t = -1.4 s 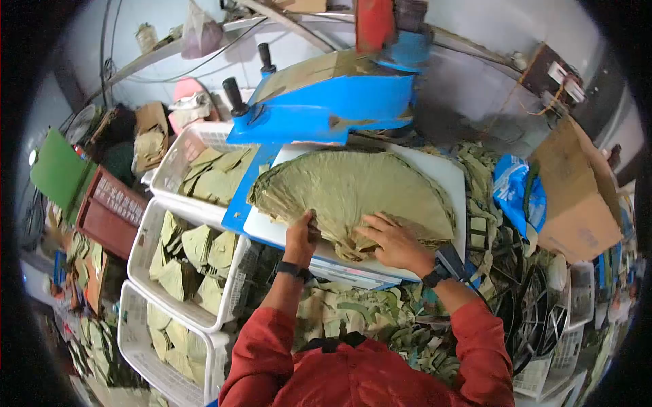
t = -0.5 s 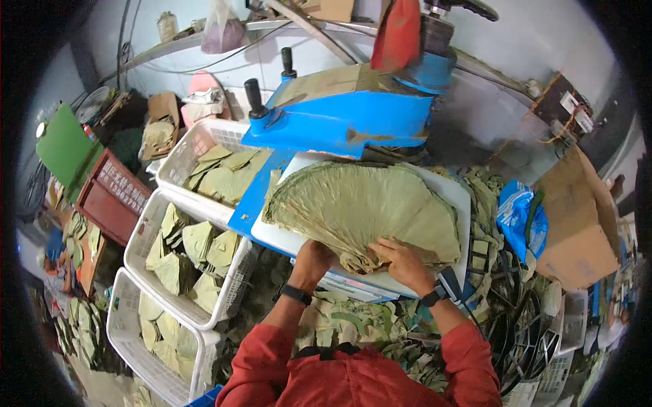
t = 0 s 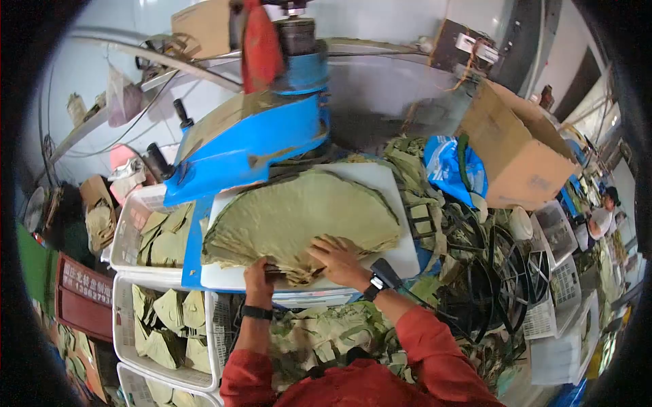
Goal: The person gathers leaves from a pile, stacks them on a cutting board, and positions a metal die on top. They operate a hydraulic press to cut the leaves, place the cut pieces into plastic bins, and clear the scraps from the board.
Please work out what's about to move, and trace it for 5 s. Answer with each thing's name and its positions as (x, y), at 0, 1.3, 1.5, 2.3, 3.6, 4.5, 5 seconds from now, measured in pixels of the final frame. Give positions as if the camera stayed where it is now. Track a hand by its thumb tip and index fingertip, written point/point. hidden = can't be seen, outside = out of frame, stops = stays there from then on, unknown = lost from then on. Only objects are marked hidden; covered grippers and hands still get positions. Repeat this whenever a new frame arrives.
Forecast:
blue press swing arm: (250, 142) (250, 142) (250, 142) (250, 142) (250, 142) (248, 172) (282, 186)
stack of dried lotus leaves: (301, 219) (298, 226) (285, 231) (301, 226) (296, 229) stops
fan-shaped metal die with cross brace: hidden (445, 258) (355, 236) (282, 224) (290, 228) stops
left hand: (263, 257)/(267, 258) (257, 261)/(261, 261) (261, 261)/(266, 263) (246, 278)/(246, 272) (163, 185)/(160, 175) (149, 205)/(163, 196) (181, 203)/(192, 192)
right hand: (325, 266)/(311, 247) (464, 271)/(462, 264) (383, 238)/(378, 230) (325, 227)/(321, 213) (358, 229)/(363, 224) (365, 236)/(366, 230) (336, 222)/(319, 218)

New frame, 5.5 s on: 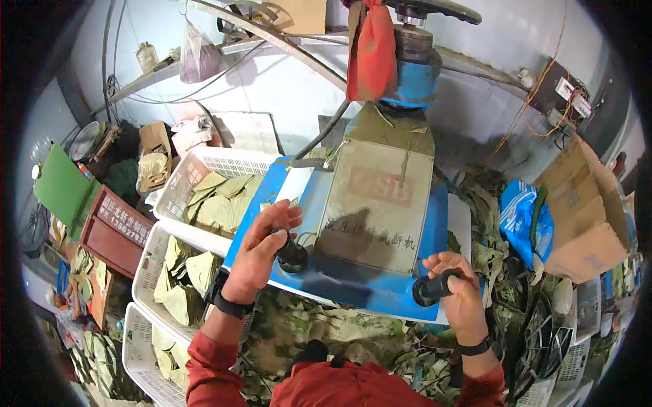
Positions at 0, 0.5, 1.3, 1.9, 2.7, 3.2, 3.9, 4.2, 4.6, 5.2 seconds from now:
blue press swing arm: (372, 209) (371, 213) (325, 134) stops
fan-shaped metal die with cross brace: (356, 238) (356, 238) (356, 238) (356, 238) (356, 238) (356, 238) (356, 238) (348, 230) (355, 232) (325, 240)
bunch of leaf offcuts: hidden hidden hidden (324, 262) (346, 231) (491, 178) hidden hidden hidden hidden
left hand: (283, 235)/(288, 202) (282, 234)/(289, 207) (321, 293)/(342, 290) (339, 313)/(346, 301) (372, 273)/(382, 257) (386, 272)/(404, 252) (399, 277)/(406, 256) (349, 274)/(346, 258) (351, 289)/(352, 262) (336, 291)/(327, 281)
right hand: (451, 282)/(442, 256) (443, 281)/(435, 260) (380, 289)/(371, 260) (376, 278)/(378, 261) (393, 264)/(398, 246) (528, 238)/(526, 229) outside (544, 366)/(544, 358) (370, 248)/(371, 234) (344, 258)/(340, 248)

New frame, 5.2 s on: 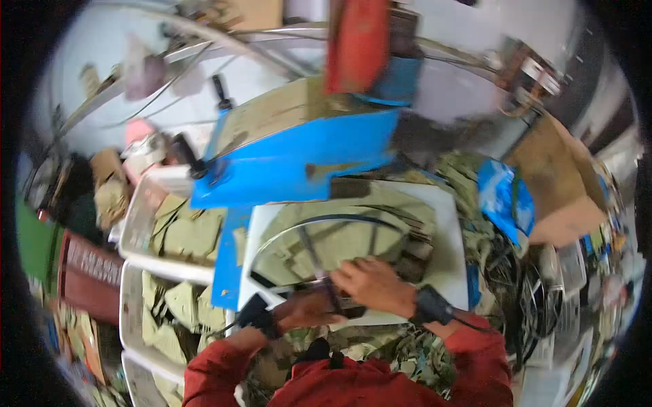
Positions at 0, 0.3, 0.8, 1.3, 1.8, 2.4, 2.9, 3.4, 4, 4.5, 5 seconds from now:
stack of dried lotus leaves: (326, 244) (326, 244) (337, 254) (334, 263) (363, 285) (273, 327) (250, 354) (203, 355) (171, 401) outside outside
fan-shaped metal die with cross brace: (324, 270) (406, 276) (504, 320) (516, 319) hidden hidden hidden hidden hidden hidden hidden
left hand: (350, 321)/(332, 308) (347, 321)/(355, 307) (318, 246)/(320, 208) (322, 270)/(309, 224) (334, 307)/(311, 280) (271, 352)/(258, 333) (235, 384)/(222, 375) (204, 384)/(208, 379) (226, 406)/(231, 403) outside/(248, 406) outside/(224, 404)
right hand: (348, 284)/(342, 275) (415, 298)/(416, 285) (498, 336)/(500, 334) (454, 335)/(449, 329) (397, 328)/(388, 325) (305, 357)/(292, 339) (298, 349)/(285, 337) (204, 345)/(200, 334) (159, 384)/(157, 378) outside/(162, 406) (177, 401)/(177, 398)

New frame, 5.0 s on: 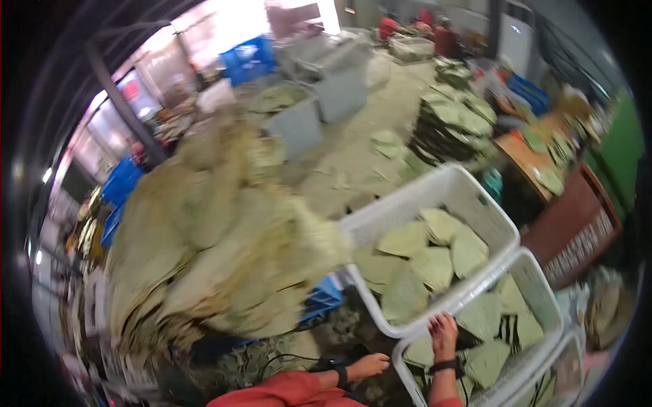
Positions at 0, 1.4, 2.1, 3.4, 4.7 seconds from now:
stack of dried lotus leaves: (209, 188) (165, 226) (155, 217) (144, 179) outside
left hand: (387, 364)/(388, 361) (144, 288)/(145, 268) (159, 272)/(159, 253) (157, 268)/(150, 246) unknown
right hand: (441, 316)/(443, 311) (156, 206)/(165, 203) (161, 195)/(164, 178) (126, 182)/(133, 172) unknown

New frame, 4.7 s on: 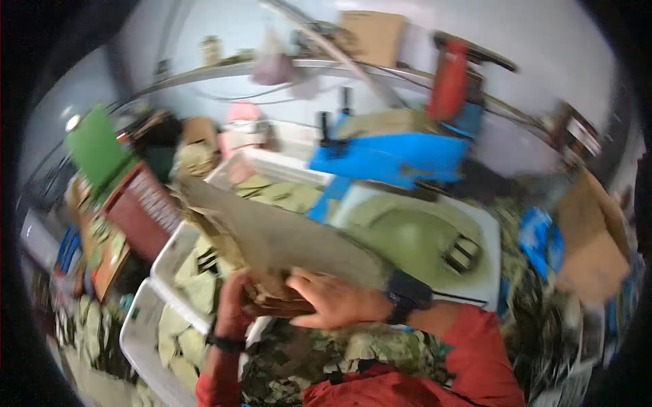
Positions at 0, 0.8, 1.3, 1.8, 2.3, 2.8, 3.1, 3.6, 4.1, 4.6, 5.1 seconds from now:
small rectangular metal die: (461, 253) (459, 251) (506, 287) hidden hidden hidden hidden hidden (507, 286) stops
stack of dried lotus leaves: (280, 244) (384, 242) (402, 239) (496, 209) (428, 267) (497, 189) (487, 179) (426, 244) (424, 236) (429, 236) (402, 233)
wide multi-section metal die: hidden (551, 345) (551, 345) (551, 345) (551, 345) (551, 345) (551, 345) (551, 345) (553, 340) (557, 324) (434, 229)
left hand: (243, 275)/(258, 266) (292, 254)/(299, 257) (278, 267)/(285, 252) (421, 250)/(430, 243) (405, 308)/(405, 311) (409, 241)/(426, 223) (411, 253)/(421, 234) (373, 251)/(380, 252) (370, 241)/(374, 239) (377, 241)/(383, 242) (381, 248)/(387, 249)
right hand: (302, 318)/(289, 280) (448, 261)/(456, 236) (503, 302)/(505, 273) (471, 327)/(469, 310) (439, 329)/(447, 313) (531, 298)/(524, 273) (533, 295)/(526, 272) (446, 287)/(457, 268) (545, 364)/(550, 362) (556, 349)/(555, 350) (464, 236)/(466, 232)

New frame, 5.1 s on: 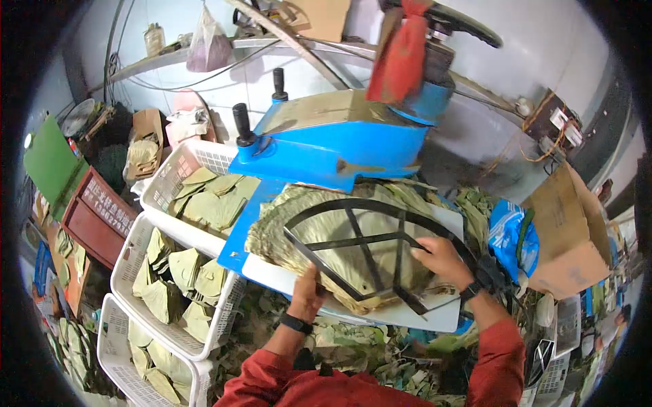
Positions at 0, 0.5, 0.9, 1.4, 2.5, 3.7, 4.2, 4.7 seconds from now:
blue press swing arm: (331, 137) (331, 137) (331, 137) (331, 137) (346, 201) (395, 224) (354, 210) (335, 163)
stack of dried lotus leaves: (341, 244) (353, 245) (357, 245) (365, 241) (365, 241) (365, 241) (365, 241) (371, 248)
wide multi-section metal die: (377, 246) (366, 233) stops
left hand: (315, 265)/(323, 265) (311, 262)/(319, 265) (317, 269)/(321, 268) (210, 205)/(214, 200) (222, 184)/(227, 168) (345, 262)/(349, 232) (312, 347)/(316, 338) (334, 302)/(337, 292)
right hand: (415, 254)/(420, 245) (387, 233)/(390, 223) (386, 233)/(388, 225) (441, 250)/(451, 236) (474, 274)/(464, 254) (485, 279)/(477, 260) (388, 292)/(392, 268) (391, 304)/(391, 276)

